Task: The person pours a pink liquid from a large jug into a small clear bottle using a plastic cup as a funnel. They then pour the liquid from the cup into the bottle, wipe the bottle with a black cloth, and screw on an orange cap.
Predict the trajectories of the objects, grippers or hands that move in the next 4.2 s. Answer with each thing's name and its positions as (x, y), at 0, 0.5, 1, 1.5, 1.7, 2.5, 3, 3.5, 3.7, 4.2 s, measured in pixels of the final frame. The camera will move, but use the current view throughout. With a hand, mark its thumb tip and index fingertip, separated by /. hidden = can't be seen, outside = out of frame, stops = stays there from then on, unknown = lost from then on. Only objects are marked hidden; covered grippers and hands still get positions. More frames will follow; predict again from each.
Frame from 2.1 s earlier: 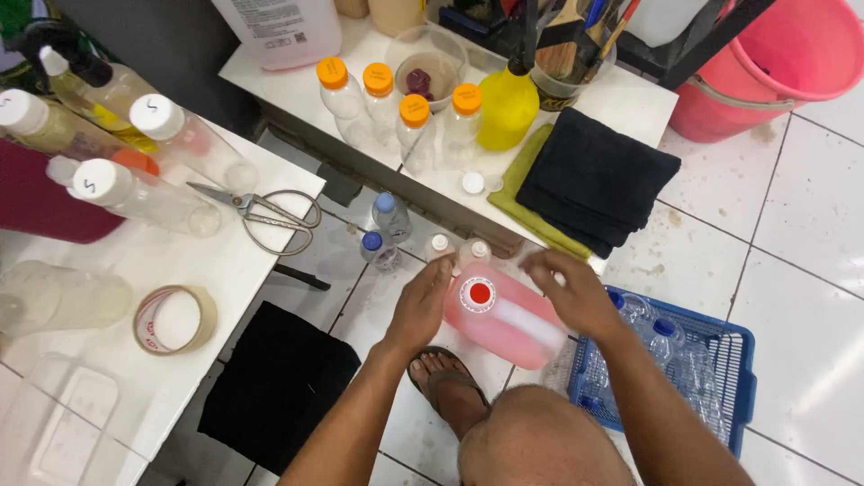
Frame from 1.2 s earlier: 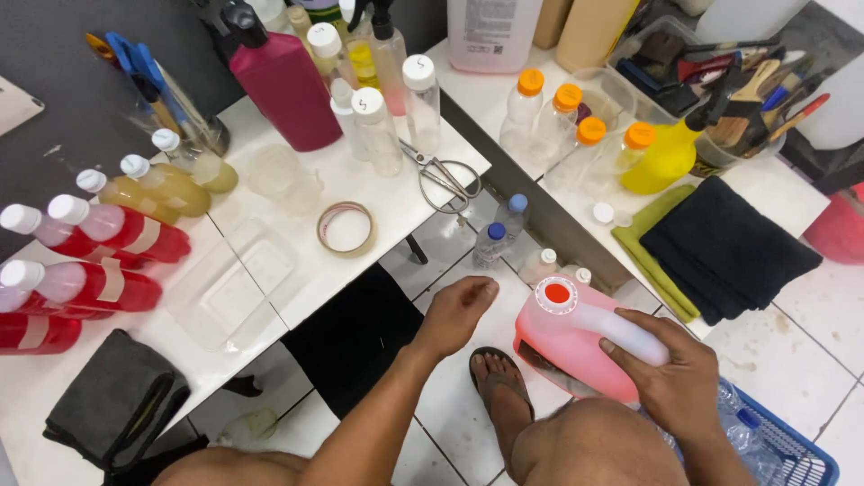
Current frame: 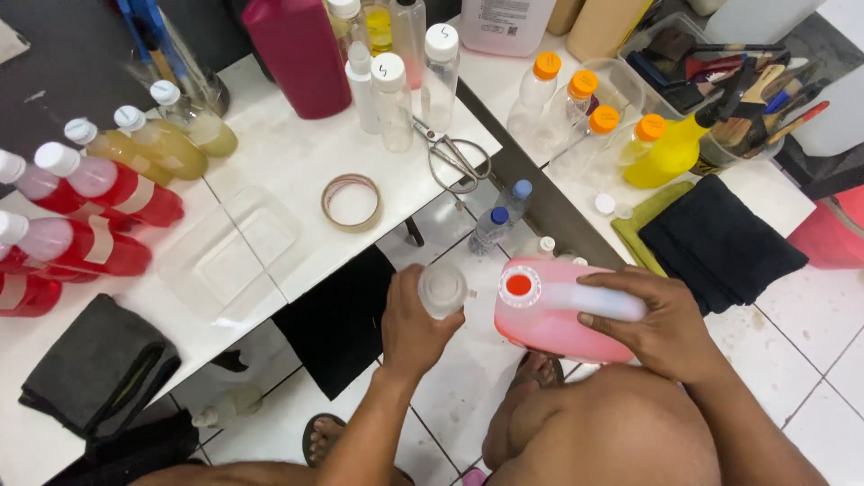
large jug of pink liquid: (560, 313) (554, 303) (545, 320) (526, 315) (523, 312) (520, 312) (526, 317) (531, 324) stops
left hand: (459, 314)/(422, 269) (452, 288)/(434, 257) (497, 305)/(520, 306) (481, 299)/(510, 302) (479, 298)/(506, 303) (480, 302)/(505, 309) (483, 310)/(509, 317) (485, 313)/(515, 324) stops
right hand: (581, 321)/(582, 283) (567, 315)/(566, 285) (558, 310)/(552, 280) (516, 294)/(505, 271) (513, 288)/(502, 265) (498, 284)/(485, 264) (496, 285)/(484, 267) (496, 287)/(484, 270) (494, 286)/(483, 270) (489, 285)/(479, 270)

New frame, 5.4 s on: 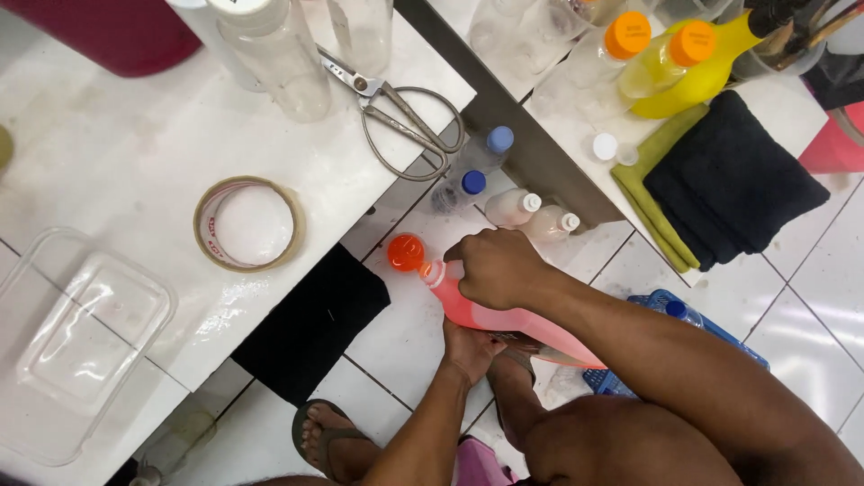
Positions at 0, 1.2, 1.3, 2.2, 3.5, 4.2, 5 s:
large jug of pink liquid: (510, 316) (469, 324) (459, 327) (437, 317) (557, 325) outside outside
small clear bottle: (651, 73) (651, 73) (651, 73) (651, 73) (651, 73) (689, 90) outside
orange bottle cap: (693, 42) (693, 42) (693, 42) (693, 42) (693, 42) (746, 51) outside
left hand: (459, 290)/(491, 293) (427, 281)/(461, 278) (425, 278)/(458, 282) (412, 282)/(432, 264) (467, 306)/(448, 295) (432, 468)/(405, 439) outside
right hand: (476, 278)/(452, 263) (471, 296)/(448, 261) (470, 292)/(447, 257) (483, 294)/(466, 252) (584, 341)/(571, 286) (707, 64)/(743, 11) (7, 324)/(114, 274)

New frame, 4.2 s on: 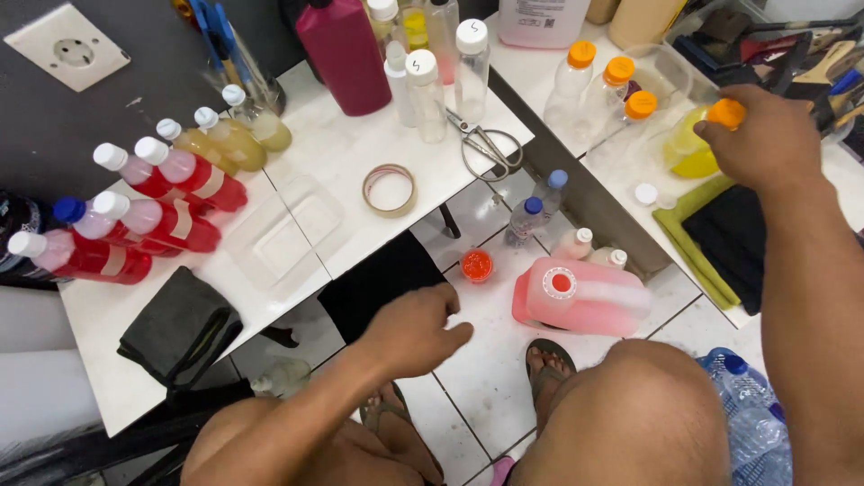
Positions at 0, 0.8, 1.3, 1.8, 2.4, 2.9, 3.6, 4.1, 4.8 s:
small clear bottle: (689, 139) (182, 230) (175, 250) (184, 238) (182, 219) (230, 193) (228, 195) stops
orange bottle cap: (726, 113) (155, 173) (160, 197) (172, 184) (162, 169) (213, 151) (222, 154) stops
clear rectangular plastic container: (283, 238) (283, 238) (283, 238) (302, 196) (296, 157) outside outside outside (74, 61)
left hand: (463, 330)/(450, 322) (224, 222)/(162, 206) (218, 244)/(172, 236) (226, 231)/(181, 219) (225, 208)/(176, 200) (253, 189)/(224, 187) (258, 196)/(225, 187) (249, 199)/(222, 191) (255, 203)/(226, 192)
right hand: (699, 122)/(727, 91) (308, 174)/(337, 177) (329, 200)/(341, 202) (331, 183)/(340, 178) (337, 164)/(341, 158) outside/(257, 1) (125, 40)/outside (161, 37)/outside (171, 108)/(158, 55)

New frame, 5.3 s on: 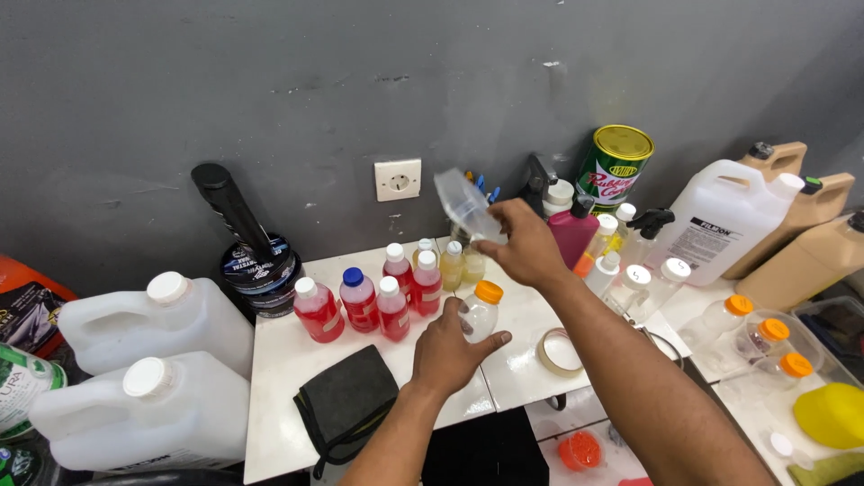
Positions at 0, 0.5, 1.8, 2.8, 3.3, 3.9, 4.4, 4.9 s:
small clear bottle: (475, 321) (447, 320) (539, 423) (548, 426) (508, 347) (591, 457) (554, 455) (576, 459)
orange bottle cap: (489, 292) (457, 283) hidden (602, 379) (600, 354) stops
clear rectangular plastic container: (468, 207) (518, 330) (513, 361) stops
left hand: (508, 337)/(465, 314) (479, 334)/(440, 301) (584, 425)/(576, 396) (581, 437)/(581, 421) (536, 368)/(507, 323) outside/(595, 441) (563, 478)/(560, 438) (586, 483)/(584, 442)
right hand: (479, 248)/(490, 215) (557, 338)/(547, 336) (586, 342)/(576, 358) (610, 390)/(592, 371) (600, 369)/(598, 344) (606, 429)/(606, 436) (597, 453)/(595, 461) (594, 458)/(580, 473)

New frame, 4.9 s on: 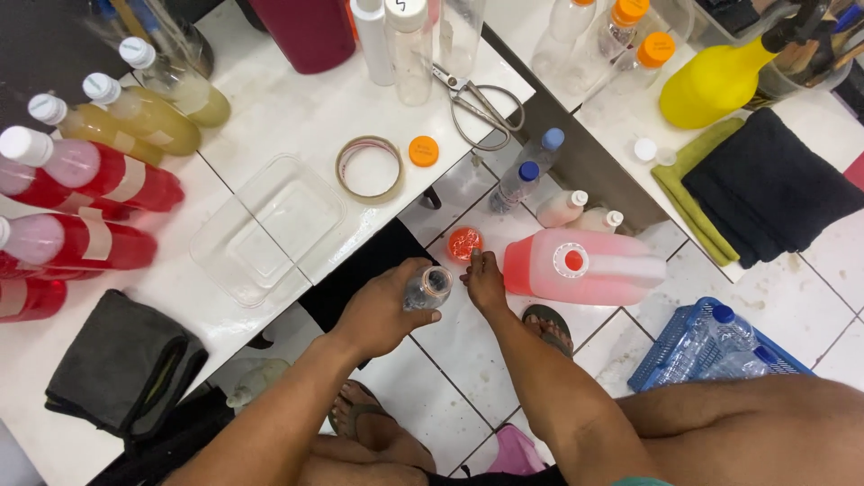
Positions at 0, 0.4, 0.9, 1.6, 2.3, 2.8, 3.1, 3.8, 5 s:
clear plastic measuring cup: (464, 244) (454, 260) (399, 282) (181, 185) (155, 193) (115, 217) (103, 217) (74, 231) (88, 222)
small clear bottle: (424, 292) (351, 274) (212, 225) (197, 243) (199, 247) (196, 251) (207, 248) (218, 246) (216, 248)
left hand: (436, 315)/(432, 266) (391, 314)/(357, 226) (257, 252)/(195, 193) (223, 275)/(179, 201) (219, 277)/(183, 200) (214, 281)/(177, 203) (233, 276)/(186, 195) (243, 271)/(199, 196) (242, 275)/(200, 197)
right hand: (476, 247)/(471, 263) (482, 245)/(479, 275) (446, 196)/(469, 247) (215, 65)/(293, 117) (170, 60)/(241, 80) (121, 78)/(221, 92) (125, 101)/(211, 84) (100, 111)/(210, 103) (123, 114)/(241, 101)

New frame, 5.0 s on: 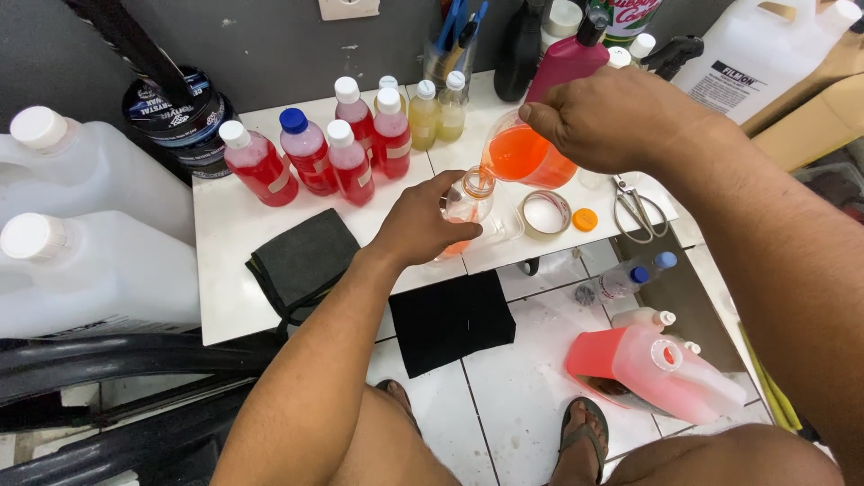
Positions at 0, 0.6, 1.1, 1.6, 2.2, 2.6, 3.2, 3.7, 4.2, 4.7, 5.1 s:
clear plastic measuring cup: (528, 151) (526, 151) (527, 150) (526, 151) (526, 151) (525, 152) (523, 149) (519, 148) (517, 148) (514, 148) (509, 150)
right hand: (524, 110)/(556, 131) (521, 112)/(556, 128) (522, 117)/(554, 124) (520, 118)/(560, 124) (525, 118)/(570, 124) (524, 119)/(570, 125) (517, 114)/(571, 120) (508, 115)/(550, 113) (506, 116)/(547, 113) (501, 123)/(554, 115) (493, 128)/(545, 113)

